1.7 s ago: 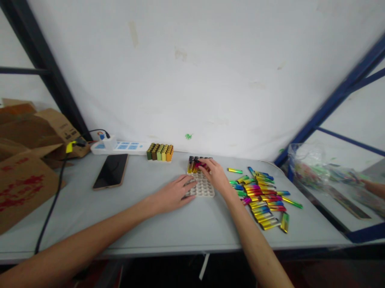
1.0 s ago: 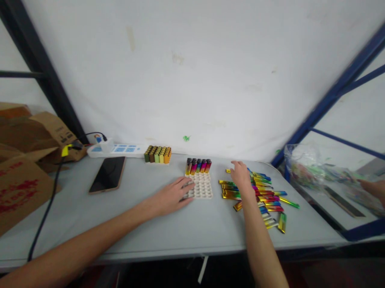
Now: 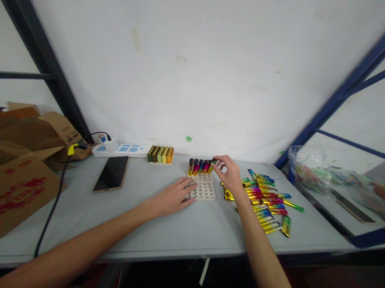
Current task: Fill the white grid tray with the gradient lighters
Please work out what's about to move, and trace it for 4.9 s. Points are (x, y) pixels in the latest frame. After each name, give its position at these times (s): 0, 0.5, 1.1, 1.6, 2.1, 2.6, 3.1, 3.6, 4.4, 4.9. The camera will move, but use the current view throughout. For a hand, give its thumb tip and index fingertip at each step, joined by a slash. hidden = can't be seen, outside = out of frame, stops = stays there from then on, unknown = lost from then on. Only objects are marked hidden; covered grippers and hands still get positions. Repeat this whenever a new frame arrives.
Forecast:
green-gold gradient lighter: (213, 165) (202, 168) stops
green-gold gradient lighter: (231, 184) (231, 184) (231, 184) (231, 184) (231, 184) (227, 178) (216, 172) (207, 170) stops
right hand: (214, 164)/(213, 159) (205, 168)/(201, 164) (205, 168)/(201, 164) (203, 169)/(198, 163) (225, 175)/(223, 171) (227, 183)/(225, 179) (215, 173)/(213, 167) (209, 170)/(207, 163) (210, 167)/(206, 164) (212, 166)/(207, 160)

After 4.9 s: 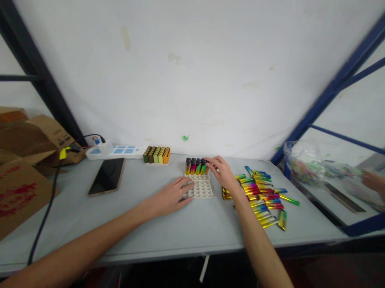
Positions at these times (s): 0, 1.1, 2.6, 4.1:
green-gold gradient lighter: (239, 177) (220, 168) (208, 168) (208, 168)
right hand: (208, 165)/(204, 159) (222, 169)/(220, 165) (229, 167)/(228, 164) unknown

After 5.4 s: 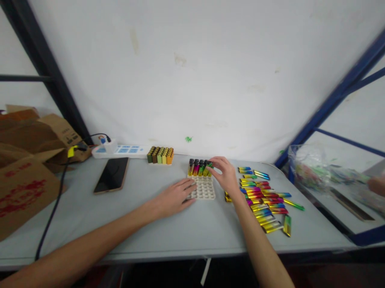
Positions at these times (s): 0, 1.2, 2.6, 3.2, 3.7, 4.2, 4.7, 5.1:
green-gold gradient lighter: (209, 166) (191, 172) stops
blue-gold gradient lighter: (246, 172) (246, 172) (228, 172) (216, 165) (200, 171) (202, 173) (211, 177) (209, 177)
blue-gold gradient lighter: (244, 169) (244, 169) (229, 168) (219, 170) stops
right hand: (209, 168)/(208, 162) (195, 172)/(190, 166) (224, 174)/(226, 171) (213, 170)/(217, 156) (197, 178)/(199, 163) (202, 168)/(199, 158) (216, 166)/(217, 167) (216, 181)/(215, 176)

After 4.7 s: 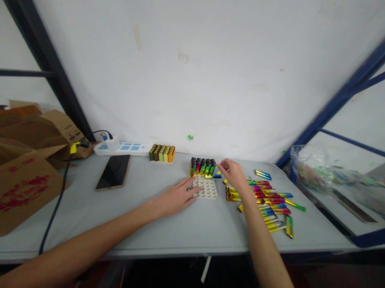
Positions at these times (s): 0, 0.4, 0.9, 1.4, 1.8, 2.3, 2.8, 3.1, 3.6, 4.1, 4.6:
blue-gold gradient lighter: (213, 176) (210, 176) (207, 176) (206, 173) (199, 170) stops
blue-gold gradient lighter: (221, 168) (221, 168) (221, 168) (221, 168) (221, 168) (221, 168) (221, 168) (220, 170) (224, 162) (218, 160) (213, 163)
right hand: (218, 165)/(219, 166) (217, 179)/(217, 175) (214, 172)/(214, 177) (212, 171)/(215, 172) (201, 171)/(201, 167) (201, 169)/(199, 164) (221, 160)/(219, 159) (221, 170)/(225, 164) (223, 164)/(220, 158) (218, 162)/(221, 153) (211, 165)/(213, 155)

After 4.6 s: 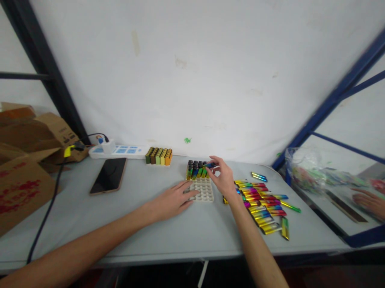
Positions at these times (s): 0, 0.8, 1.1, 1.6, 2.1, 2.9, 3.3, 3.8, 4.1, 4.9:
blue-gold gradient lighter: (209, 166) (201, 172) stops
green-gold gradient lighter: hidden hidden hidden hidden hidden (220, 167) (207, 175) stops
right hand: (208, 168)/(210, 158) (202, 174)/(200, 170) (202, 173)/(200, 168) (205, 170)/(202, 168) unknown

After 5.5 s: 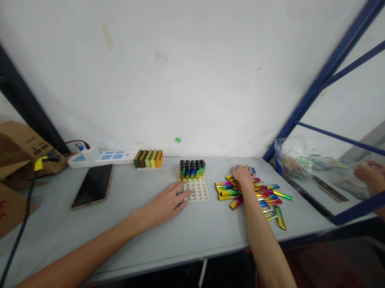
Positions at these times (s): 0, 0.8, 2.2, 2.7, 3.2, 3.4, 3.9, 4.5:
blue-gold gradient lighter: (249, 171) (224, 171) (204, 171) stops
blue-gold gradient lighter: (250, 169) hidden (235, 174) stops
right hand: (234, 168)/(238, 168) (219, 171)/(223, 168) (205, 170)/(206, 165) (206, 172)/(205, 169) (203, 171)/(205, 168) (203, 170)/(206, 169) (203, 167)/(210, 170) (202, 166)/(210, 172)

